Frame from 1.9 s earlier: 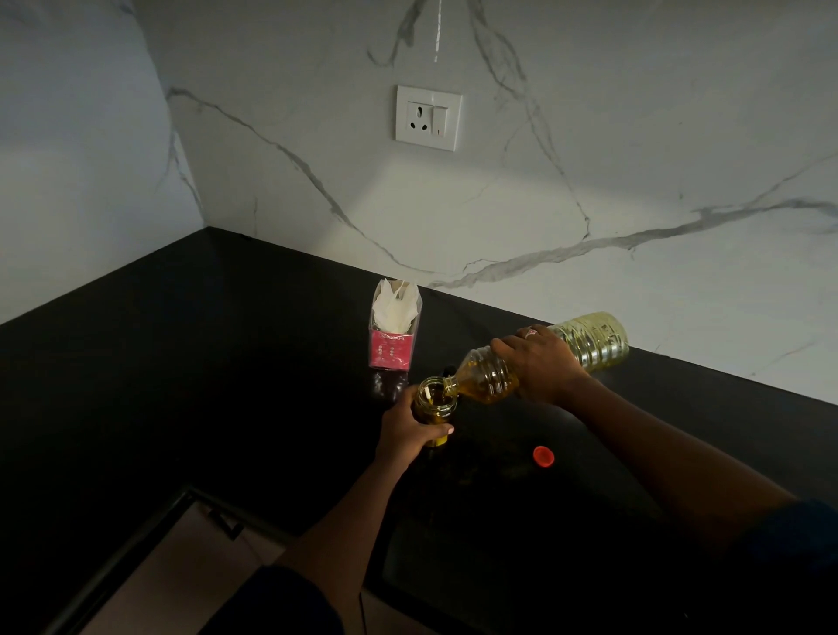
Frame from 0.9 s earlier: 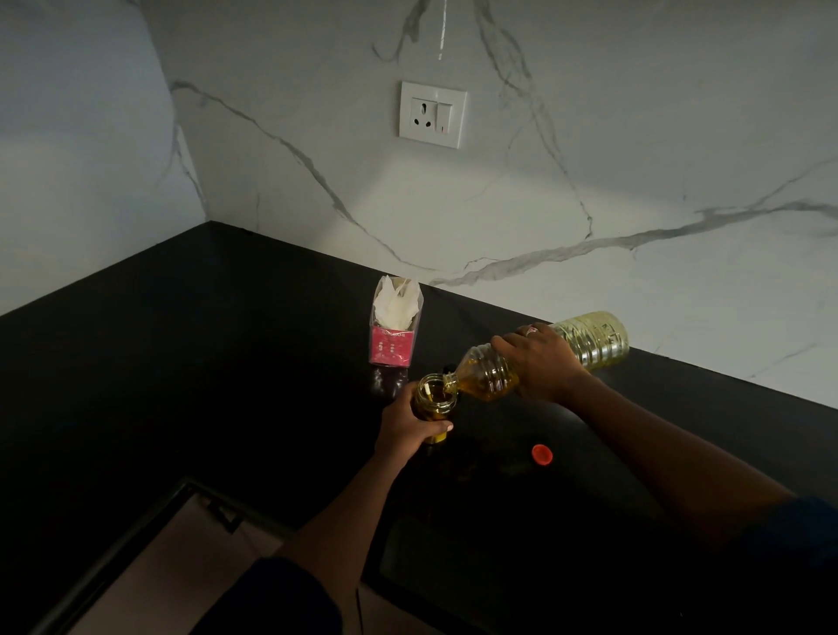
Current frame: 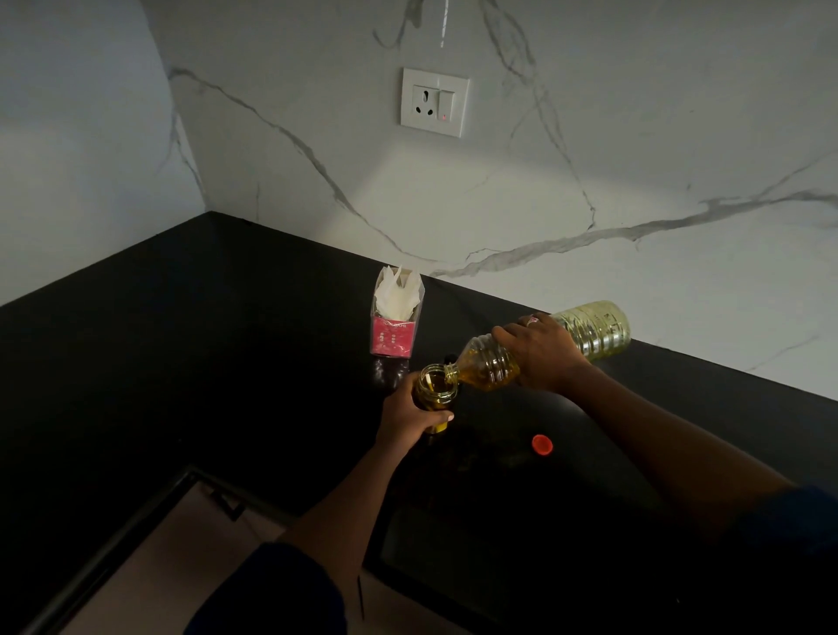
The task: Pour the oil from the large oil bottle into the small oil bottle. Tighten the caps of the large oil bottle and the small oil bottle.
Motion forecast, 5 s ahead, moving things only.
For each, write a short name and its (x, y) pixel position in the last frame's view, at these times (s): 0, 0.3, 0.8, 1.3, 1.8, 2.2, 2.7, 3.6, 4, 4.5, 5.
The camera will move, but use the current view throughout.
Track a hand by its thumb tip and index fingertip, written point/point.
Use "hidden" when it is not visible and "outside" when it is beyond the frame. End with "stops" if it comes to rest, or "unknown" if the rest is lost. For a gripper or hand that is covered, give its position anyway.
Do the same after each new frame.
large clear plastic oil bottle: (543, 346) (544, 346) (544, 346) (543, 367) (543, 377) (544, 384) (547, 383) (536, 353) (530, 352) (533, 358) (533, 359)
small glass oil bottle: (435, 399) (436, 399) (436, 399) (436, 399) (436, 399) (437, 400) (439, 398) (441, 396) (441, 395) (442, 392) (445, 380)
left hand: (453, 417)/(427, 378) (453, 417)/(427, 377) (453, 416)/(428, 377) (453, 417)/(428, 378) (454, 417)/(428, 378) (454, 419)/(429, 378) (457, 417)/(431, 379) (458, 414)/(430, 377) (459, 414)/(429, 376) (463, 410)/(427, 372) (477, 370)/(425, 327)
right hand: (502, 374)/(491, 328) (504, 373)/(491, 327) (503, 370)/(491, 325) (506, 388)/(500, 339) (506, 398)/(503, 343) (506, 403)/(505, 350) (511, 400)/(508, 348) (514, 365)/(534, 323) (509, 349)/(544, 318) (512, 356)/(549, 325) (526, 433)/(544, 400)

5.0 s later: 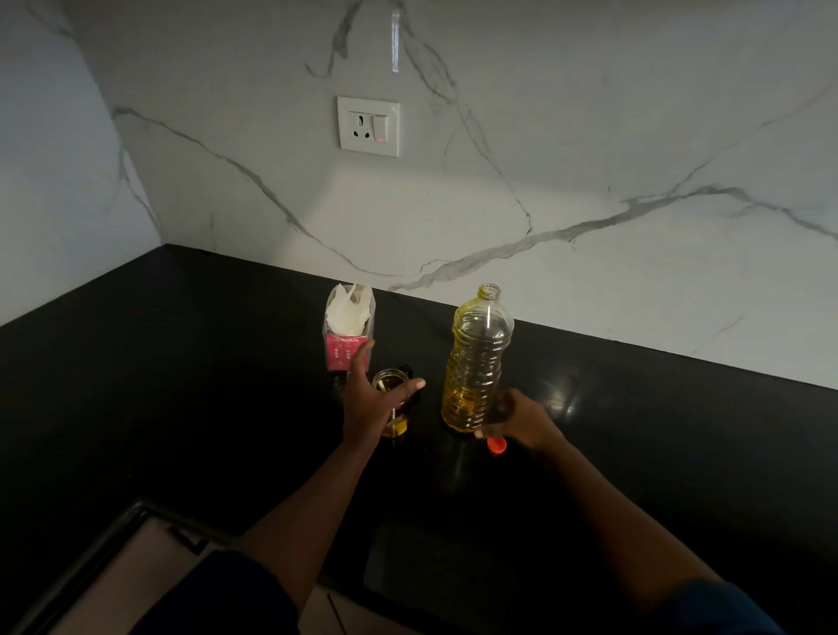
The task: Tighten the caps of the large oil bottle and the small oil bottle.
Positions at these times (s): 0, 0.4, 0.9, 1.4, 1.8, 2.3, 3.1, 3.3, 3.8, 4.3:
large clear plastic oil bottle: (475, 361) (475, 361) (475, 363) (474, 362) (474, 360) (475, 360) (481, 353) (484, 349) (485, 347) (482, 341)
red bottle cap: (496, 444) (499, 434) (526, 291) (488, 287) (486, 284) (487, 284) (496, 276) stops
left hand: (420, 377)/(369, 340) (462, 363)/(414, 322) (505, 344)/(455, 295) (503, 339)/(467, 299) (500, 335)/(466, 297) (502, 339)/(468, 296) (508, 327)/(471, 288) (511, 326)/(474, 286) (515, 322)/(474, 283) (433, 336)/(402, 303)
right hand: (476, 433)/(495, 400) (492, 441)/(491, 428) (526, 286)/(539, 281) (486, 285)/(482, 270) (478, 284)/(489, 283) (479, 296)/(481, 279) (488, 274)/(505, 266) (497, 274)/(496, 262) (495, 276)/(498, 263) (434, 280)/(443, 264)

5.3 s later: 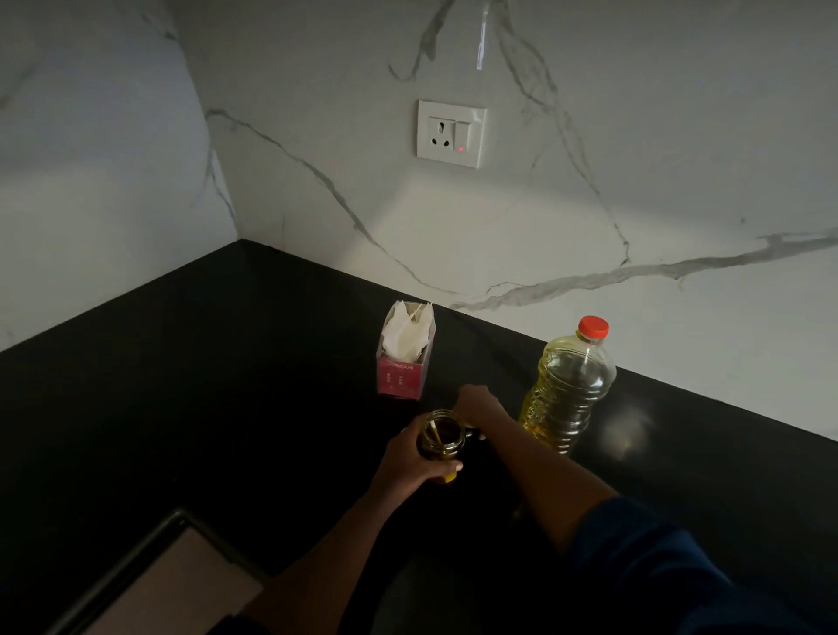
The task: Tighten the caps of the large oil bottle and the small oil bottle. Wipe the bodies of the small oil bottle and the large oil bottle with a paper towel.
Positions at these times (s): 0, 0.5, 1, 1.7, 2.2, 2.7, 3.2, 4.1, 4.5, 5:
small glass oil bottle: (443, 446) (439, 457) (437, 464) (441, 465) (442, 463) (443, 463) (439, 454) stops
black bottle cap: (471, 429) (448, 400) (437, 424) (443, 442) (445, 427) (446, 424) (441, 417) (441, 426) stops
white paper towel: hidden hidden hidden hidden hidden hidden hidden (406, 335) (411, 333) (415, 310)
left hand: (460, 470)/(445, 421) (466, 474)/(442, 427) (460, 476)/(442, 430) (460, 476)/(441, 434) (459, 474)/(442, 429) (462, 467)/(438, 420) (457, 464)/(432, 418) (389, 333)/(384, 322) (394, 334)/(390, 323) (395, 325)/(388, 311)
right hand: (450, 415)/(462, 414) (437, 418)/(423, 388) (452, 444)/(416, 415) (409, 430)/(449, 438) (435, 463)/(432, 423) (426, 452)/(432, 425) (418, 442)/(424, 407) (394, 320)/(417, 323) (418, 310)/(424, 314) (426, 306)/(431, 302)

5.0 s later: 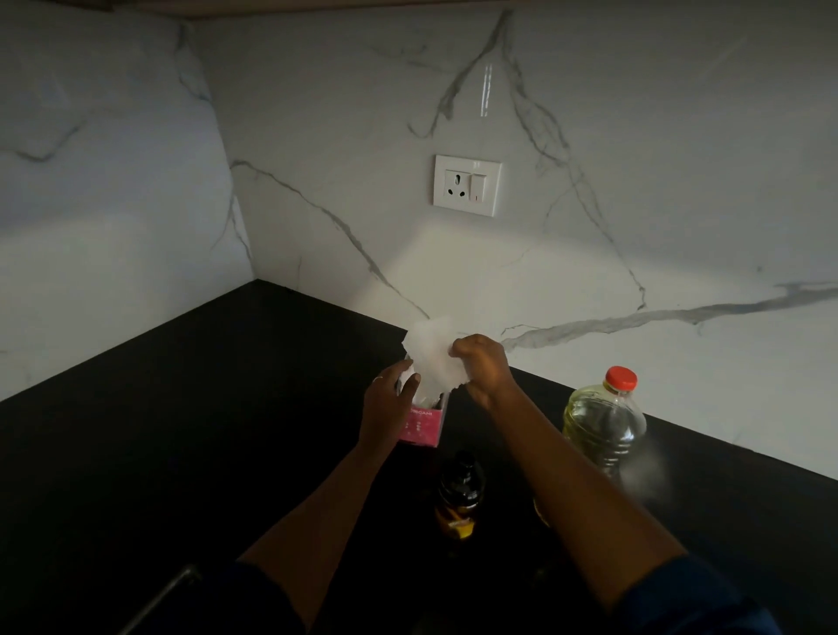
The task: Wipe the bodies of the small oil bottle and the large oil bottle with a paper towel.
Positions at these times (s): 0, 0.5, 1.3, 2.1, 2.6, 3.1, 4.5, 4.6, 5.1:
black bottle cap: (462, 475) (455, 467) (453, 471) (458, 468) (465, 464) (466, 466) (467, 452) (467, 451) (472, 458)
white paper towel: (436, 356) (456, 414) (463, 448) (479, 451) (479, 447) (500, 453) (470, 467) (469, 465) (483, 464)
left hand: (415, 371)/(408, 357) (468, 479)/(447, 439) (481, 495)/(467, 457) (475, 492)/(459, 448) (472, 500)/(452, 458) (474, 482)/(459, 440) (466, 487)/(449, 455) (469, 488)/(448, 456) (455, 463)/(459, 437)
right hand: (447, 352)/(452, 349) (470, 447)/(456, 435) (470, 471)/(473, 449) (488, 493)/(481, 464) (493, 479)/(483, 457) (492, 481)/(482, 479) (469, 512)/(465, 487) (461, 522)/(459, 485) (507, 487)/(490, 459)

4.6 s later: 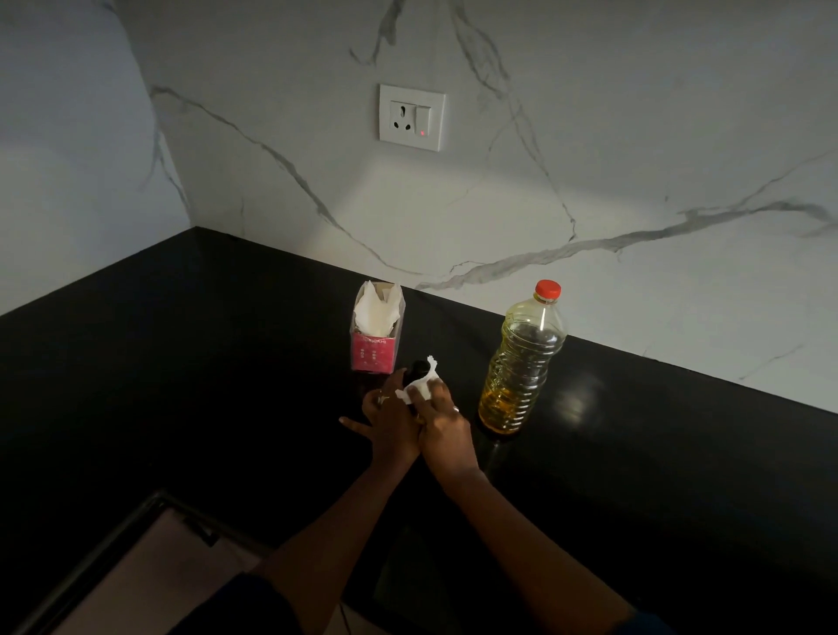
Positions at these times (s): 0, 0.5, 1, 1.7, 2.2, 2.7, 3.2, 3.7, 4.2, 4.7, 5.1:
white paper towel: (420, 381) (432, 378) (428, 386) (447, 396) (440, 369) (444, 393) (424, 361) (435, 372) (433, 367) (433, 395) (432, 412)
left hand: (421, 400)/(401, 376) (407, 379)/(410, 358) (419, 377)/(430, 341) (429, 382)/(433, 352) (428, 380)/(430, 351) (412, 382)/(424, 360) (409, 367)/(407, 366) (409, 376)/(415, 361) (420, 384)/(414, 372) (407, 387)/(417, 366) (400, 391)/(420, 353)
right hand: (414, 429)/(412, 399) (453, 395)/(438, 374) (430, 414)/(422, 391) (445, 422)/(451, 395) (438, 401)/(431, 372) (435, 415)/(421, 400) (429, 387)/(420, 368) (434, 379)/(424, 382) (439, 380)/(425, 376) (432, 420)/(435, 396) (436, 416)/(418, 416)

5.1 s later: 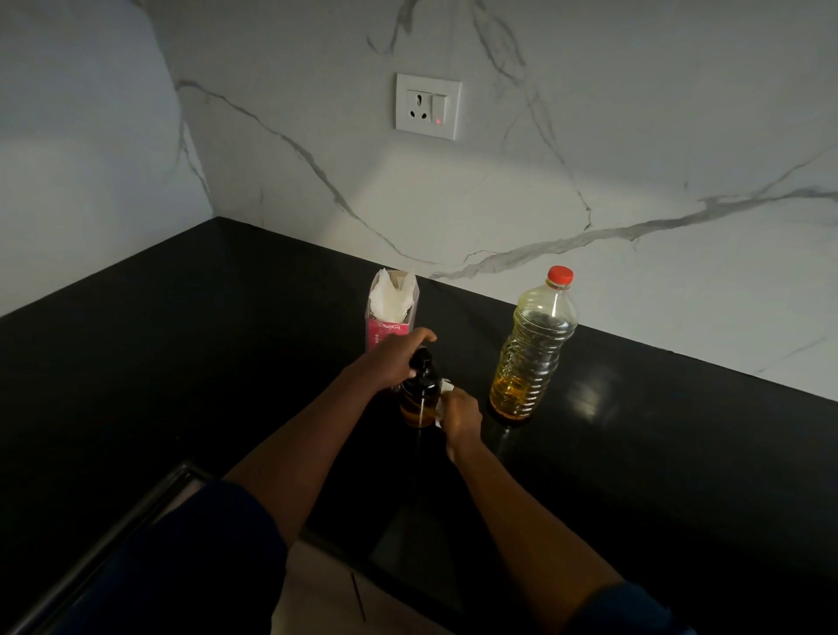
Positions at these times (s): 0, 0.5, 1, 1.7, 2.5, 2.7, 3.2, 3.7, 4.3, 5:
white paper towel: (444, 395) (436, 353) (436, 362) (441, 388) (445, 357) (444, 360) (447, 403) (441, 363) (435, 358) (438, 365)
left hand: (412, 374)/(433, 338) (431, 373)/(422, 355) (422, 362)/(422, 355) (407, 382)/(433, 358) (421, 361)/(438, 337) (422, 362)/(435, 342) (429, 380)/(431, 354) (419, 380)/(426, 353) (417, 380)/(427, 355) (407, 369)/(412, 352)
right hand: (448, 399)/(430, 399) (436, 361)/(423, 367) (443, 382)/(444, 365) (444, 399)/(434, 387) (450, 369)/(448, 362) (449, 375)/(452, 364) (450, 406)/(433, 408) (439, 369)/(426, 372) (436, 377)/(437, 368) (439, 384)/(436, 375)

